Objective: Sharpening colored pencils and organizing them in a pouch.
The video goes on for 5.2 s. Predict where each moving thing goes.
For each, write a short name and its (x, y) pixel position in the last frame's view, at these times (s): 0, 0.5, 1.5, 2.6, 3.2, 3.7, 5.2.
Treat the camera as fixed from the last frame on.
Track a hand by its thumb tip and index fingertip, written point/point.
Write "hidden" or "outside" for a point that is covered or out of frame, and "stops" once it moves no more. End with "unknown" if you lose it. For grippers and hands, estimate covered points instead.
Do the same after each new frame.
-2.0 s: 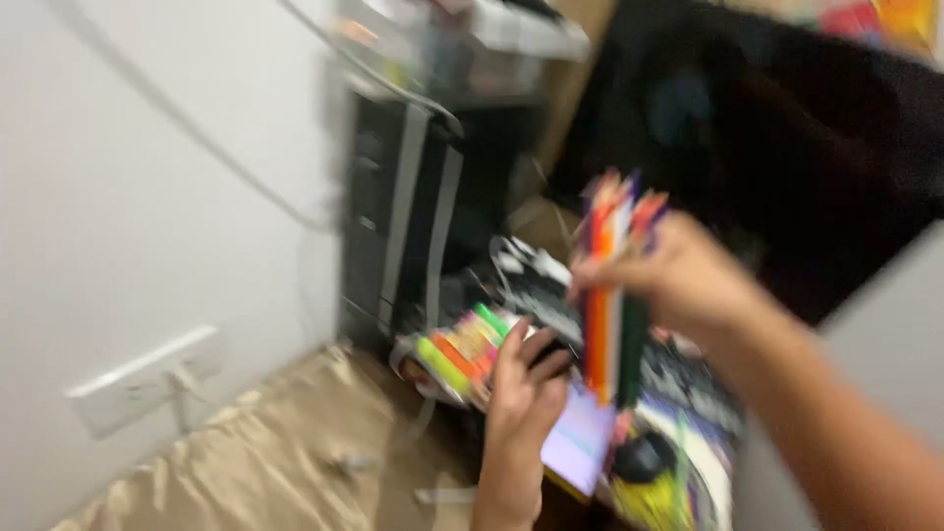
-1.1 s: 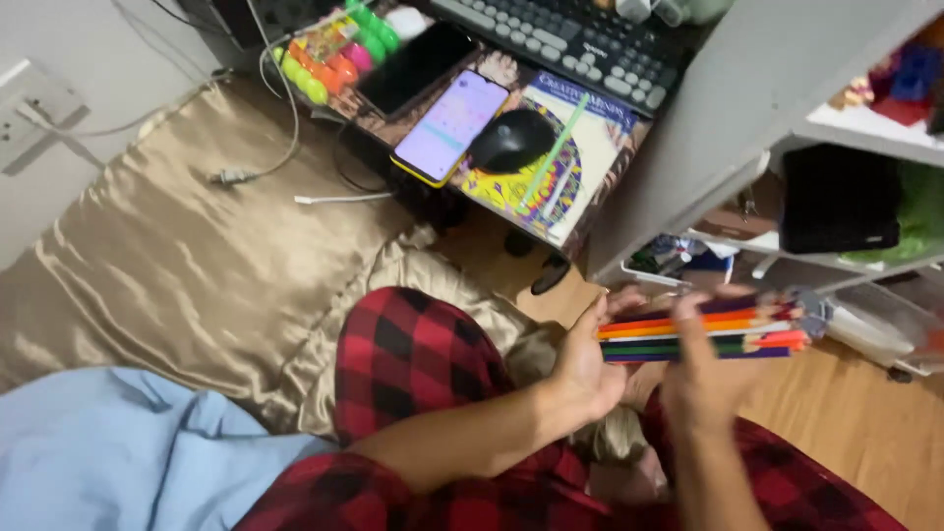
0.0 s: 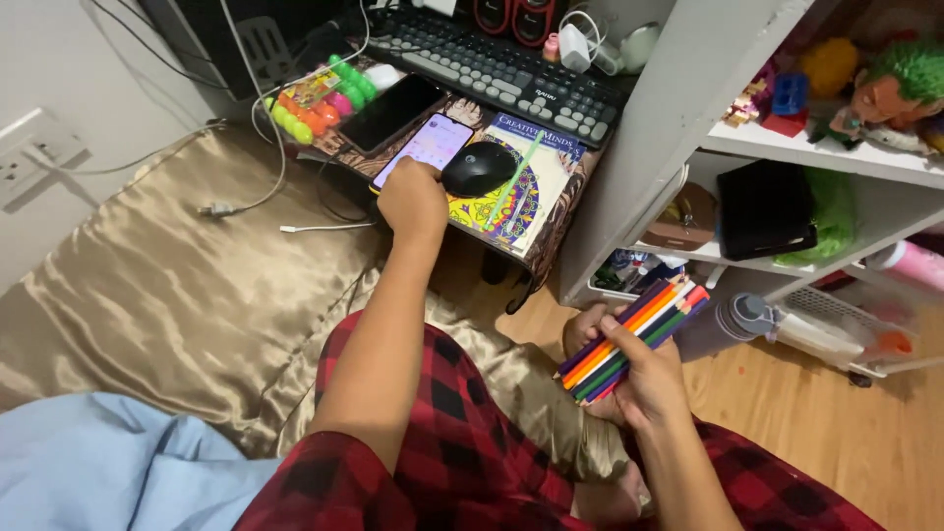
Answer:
bundle of colored pencils: (634, 339) (624, 333) (631, 324) (654, 336) (658, 335) (664, 335) (605, 346)
pink pencil: hidden (445, 193) (614, 269) (643, 302) (645, 297) (563, 198) (546, 183)
left hand: (436, 176)/(434, 178) (416, 225)/(409, 227) (548, 322)/(557, 316) (570, 333)/(584, 338) (577, 348)/(580, 351) (531, 262)/(525, 260) (625, 361)/(632, 337)
right hand: (610, 321)/(619, 313) (598, 316)/(607, 308) (603, 309)/(609, 296) (639, 310)/(626, 301) (628, 316)/(628, 303) (637, 313)/(646, 301) (570, 369)/(575, 329)

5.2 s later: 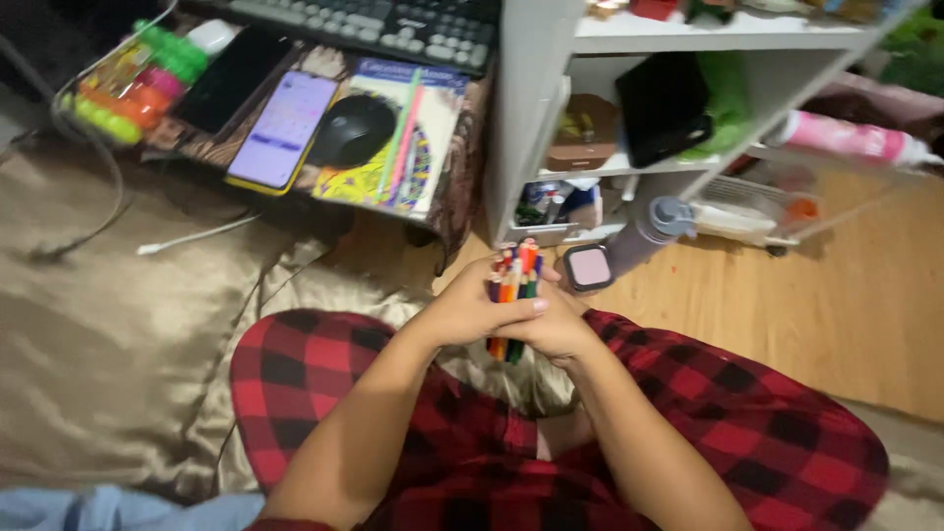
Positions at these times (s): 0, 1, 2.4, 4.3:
bundle of colored pencils: (515, 299) outside outside hidden
purple plastic bag: hidden outside hidden (772, 242)
left hand: (533, 311)/(537, 284) outside outside (687, 189)/(709, 184)
right hand: (489, 332)/(485, 289) outside outside unknown

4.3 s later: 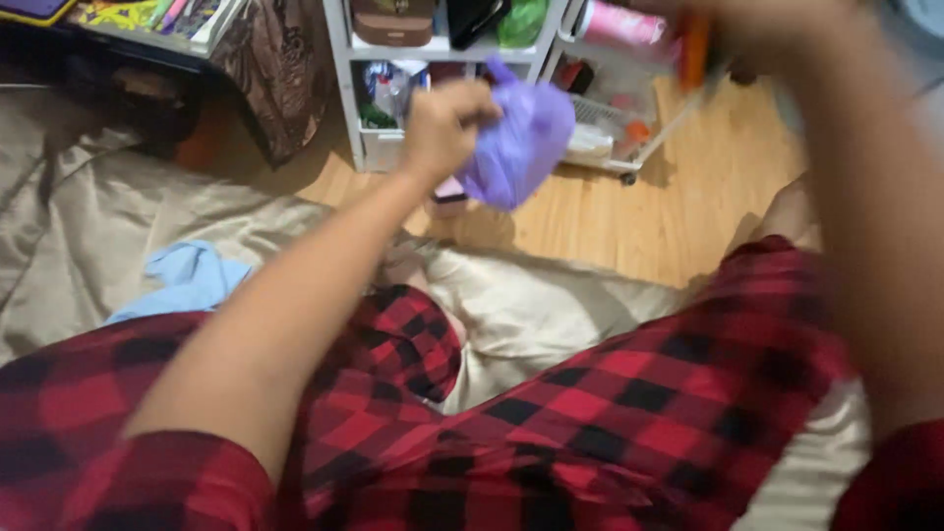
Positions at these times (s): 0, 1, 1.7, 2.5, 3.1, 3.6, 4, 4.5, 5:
bundle of colored pencils: hidden (559, 208) (552, 182) (573, 184) (529, 198) (553, 173) (525, 174) (523, 170) (517, 173)
purple plastic bag: (516, 139) (536, 203) (518, 195) (513, 188) (523, 180) (528, 170) (512, 169) (517, 158) (508, 173)
gray-purple water bottle: hidden (510, 149) (510, 149) (447, 169) (428, 172) stops
left hand: (481, 120)/(493, 111) (476, 204)/(478, 191) (473, 188)/(442, 168) (474, 173)/(438, 139) (501, 209)/(498, 195) (503, 193)/(502, 184) (484, 199)/(490, 186) (497, 182)/(495, 176) (492, 199)/(492, 195)

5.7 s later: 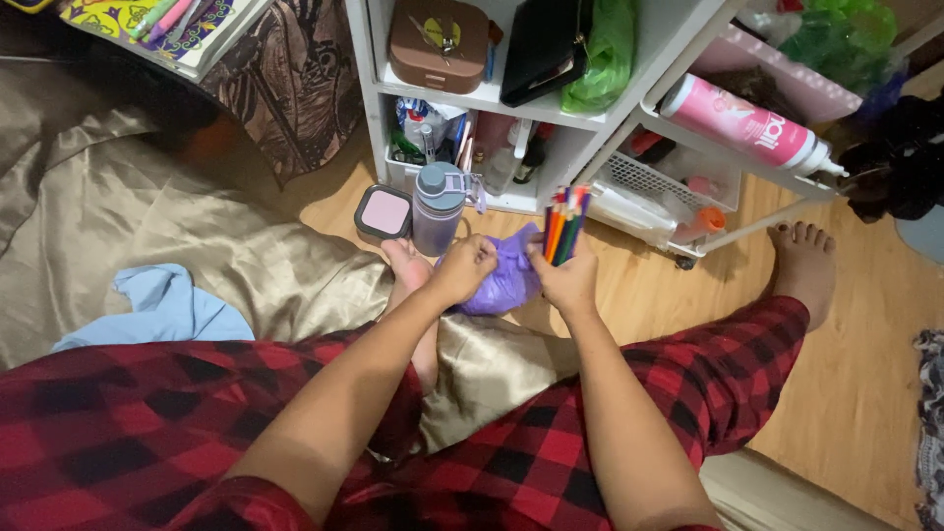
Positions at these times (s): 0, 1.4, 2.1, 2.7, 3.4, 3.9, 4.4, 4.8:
bundle of colored pencils: (562, 236) (534, 242) (544, 236) (514, 250) (537, 240) (506, 252) (528, 247) (526, 246)
purple plastic bag: (500, 276) (497, 284) (497, 283) (486, 288) (491, 282) (489, 295) (496, 288) (492, 283)
right hand: (525, 250)/(540, 230) (514, 265)/(521, 241) (513, 254)/(528, 236) (500, 260)/(515, 238) (509, 264)/(515, 235) (506, 271)/(511, 240) (515, 268)/(515, 235) (512, 262)/(520, 237)

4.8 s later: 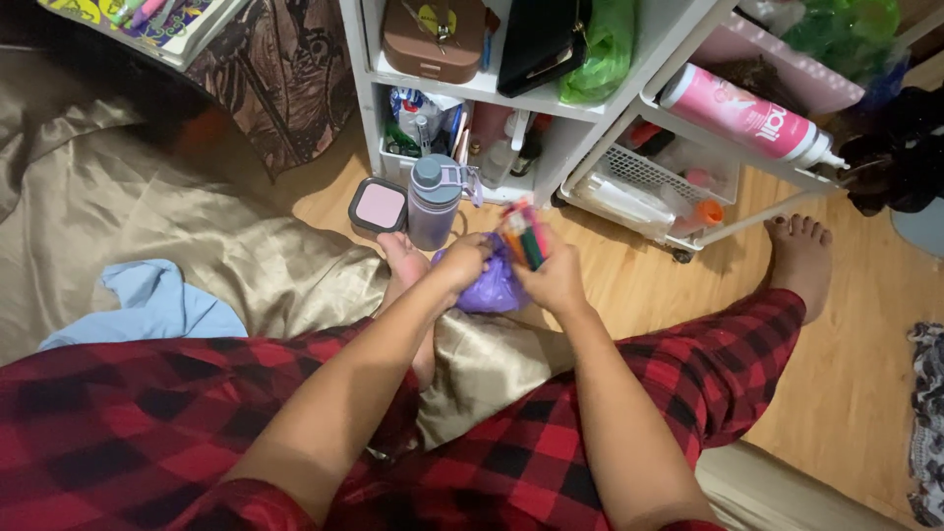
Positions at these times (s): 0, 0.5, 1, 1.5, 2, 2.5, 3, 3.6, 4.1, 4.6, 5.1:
bundle of colored pencils: (527, 243) (546, 239) (637, 221) (530, 246) (617, 232) (527, 257) (620, 233) (571, 245) (619, 236) (637, 252) (630, 245)
purple plastic bag: (491, 280) (501, 277) (521, 262) (491, 275) (525, 278) (516, 268) (526, 254) (499, 265) (515, 259) (521, 257) (531, 257)
clear plastic wrapper with white label: hidden hidden hidden hidden hidden hidden (548, 257) (548, 257) (553, 254) (568, 261) (570, 236)
left hand: (492, 242)/(495, 245) (510, 265)/(494, 243) (477, 240)/(486, 223) (471, 269)/(479, 266) (472, 255)/(480, 250) (470, 281)/(481, 236) (469, 253)/(476, 209) (487, 270)/(505, 238) (506, 284)/(530, 216) (530, 298)/(543, 250) (504, 239)/(501, 233)
right hand: (512, 260)/(520, 235) (529, 266)/(535, 235) (594, 231)/(617, 214) (529, 265)/(547, 239) (590, 259)/(605, 234) (535, 282)/(543, 251) (607, 266)/(622, 242) (563, 275)/(580, 249) (583, 238)/(596, 233) (604, 245)/(623, 243) (603, 258)/(627, 253)

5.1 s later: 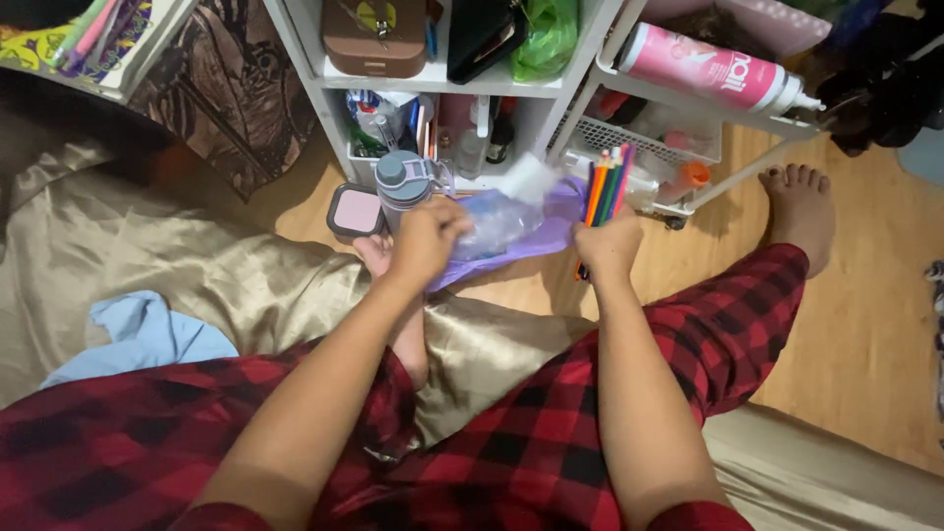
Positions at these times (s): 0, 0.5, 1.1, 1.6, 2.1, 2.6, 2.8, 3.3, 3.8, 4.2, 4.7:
bundle of colored pencils: (603, 204) (587, 212) (580, 213) (642, 210) (664, 212) (652, 212) (674, 229) (664, 238) (631, 201) (627, 194) (655, 196)
purple plastic bag: (509, 236) (480, 237) stops
clear plastic wrapper with white label: (499, 212) (495, 195) (488, 208) (428, 163) (418, 177) (386, 213) (390, 213) (367, 221) (373, 226) (393, 226) (438, 184)
left hand: (468, 225)/(465, 219) (455, 207)/(458, 209) (460, 196)/(481, 194) (343, 155)/(377, 129) (324, 158)/(351, 129) (303, 158)/(330, 128) (228, 136)/(315, 113) (309, 143)/(323, 150) (262, 122)/(284, 130) (310, 136)/(317, 141) (323, 180)/(345, 156)
right hand: (578, 223)/(602, 213) (548, 217)/(573, 207) (534, 224)/(555, 213) (589, 214)/(608, 208) (610, 210)/(636, 201) (577, 226)/(612, 212) (597, 229)/(633, 216) (593, 236)/(627, 221) (586, 225)/(601, 207) (564, 227)/(586, 209) (593, 212)/(620, 203)

